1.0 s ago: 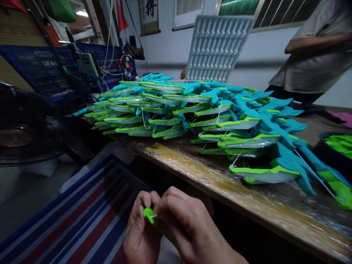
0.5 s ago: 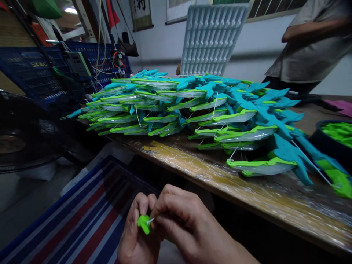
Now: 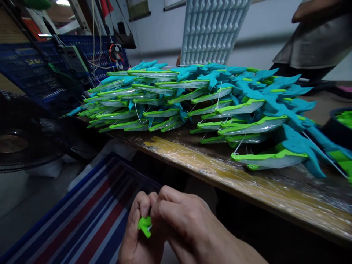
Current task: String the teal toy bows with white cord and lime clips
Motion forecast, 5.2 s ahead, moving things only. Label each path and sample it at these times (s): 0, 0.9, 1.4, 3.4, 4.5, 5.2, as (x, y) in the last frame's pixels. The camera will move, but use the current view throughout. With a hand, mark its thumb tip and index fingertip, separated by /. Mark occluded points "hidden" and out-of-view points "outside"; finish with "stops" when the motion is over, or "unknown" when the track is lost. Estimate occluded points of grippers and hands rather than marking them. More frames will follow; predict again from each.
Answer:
teal toy bow with lime limbs: (145, 226) (142, 230) (142, 228) (168, 230) (176, 228) (176, 230)
white cord: (149, 222) (146, 229) (146, 228) (166, 187) hidden hidden
left hand: (138, 207)/(144, 219) (135, 212)/(142, 223) (135, 210)/(142, 221) (157, 192)/(163, 197) (172, 196)/(175, 202) (175, 195)/(175, 207)

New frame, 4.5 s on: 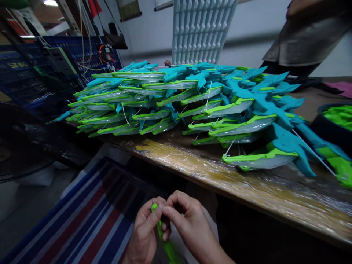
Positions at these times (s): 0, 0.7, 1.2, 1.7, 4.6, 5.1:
teal toy bow with lime limbs: (165, 241) (165, 243) (167, 246) (166, 248) hidden outside
white cord: hidden hidden (170, 219) hidden hidden (316, 209)
left hand: (161, 205)/(165, 211) (164, 204)/(165, 217) (166, 206)/(168, 214) (164, 208)/(167, 219) unknown
right hand: (159, 205)/(167, 214) (170, 210)/(166, 222) (167, 206)/(171, 208) (171, 212)/(165, 220) unknown

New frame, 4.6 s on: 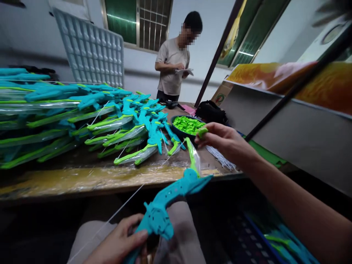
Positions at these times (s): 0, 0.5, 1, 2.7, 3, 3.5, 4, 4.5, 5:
teal toy bow with lime limbs: hidden (166, 188) (170, 189) hidden (90, 166) (135, 181) (137, 195) (134, 190) (147, 179)
white cord: hidden (130, 174) (135, 166) hidden (108, 190) (165, 201) (199, 180) (182, 169) (146, 204)
lime clip: (202, 133) (182, 204) (178, 195) hidden hidden hidden hidden hidden hidden
lime clip: hidden hidden hidden hidden hidden (154, 171) (143, 187) (140, 185) (151, 181)
right hand: (198, 135)/(198, 134) (188, 204)/(183, 206) (188, 196)/(183, 202) (181, 122)/(184, 121) (178, 117)/(179, 118) (153, 180)/(149, 170) (146, 191)/(139, 177) (145, 186)/(142, 188) (156, 179)/(155, 169)

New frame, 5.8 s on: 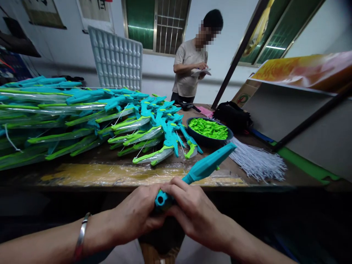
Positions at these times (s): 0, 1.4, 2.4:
teal toy bow with lime limbs: (164, 199) (152, 218) (182, 242)
white cord: hidden (214, 196) (241, 211)
lime clip: hidden (152, 228) (187, 251)
left hand: (164, 215)/(172, 202) (160, 232)/(155, 229) outside
right hand: (171, 207)/(158, 198) (158, 236)/(160, 211) (225, 210)/(209, 196)

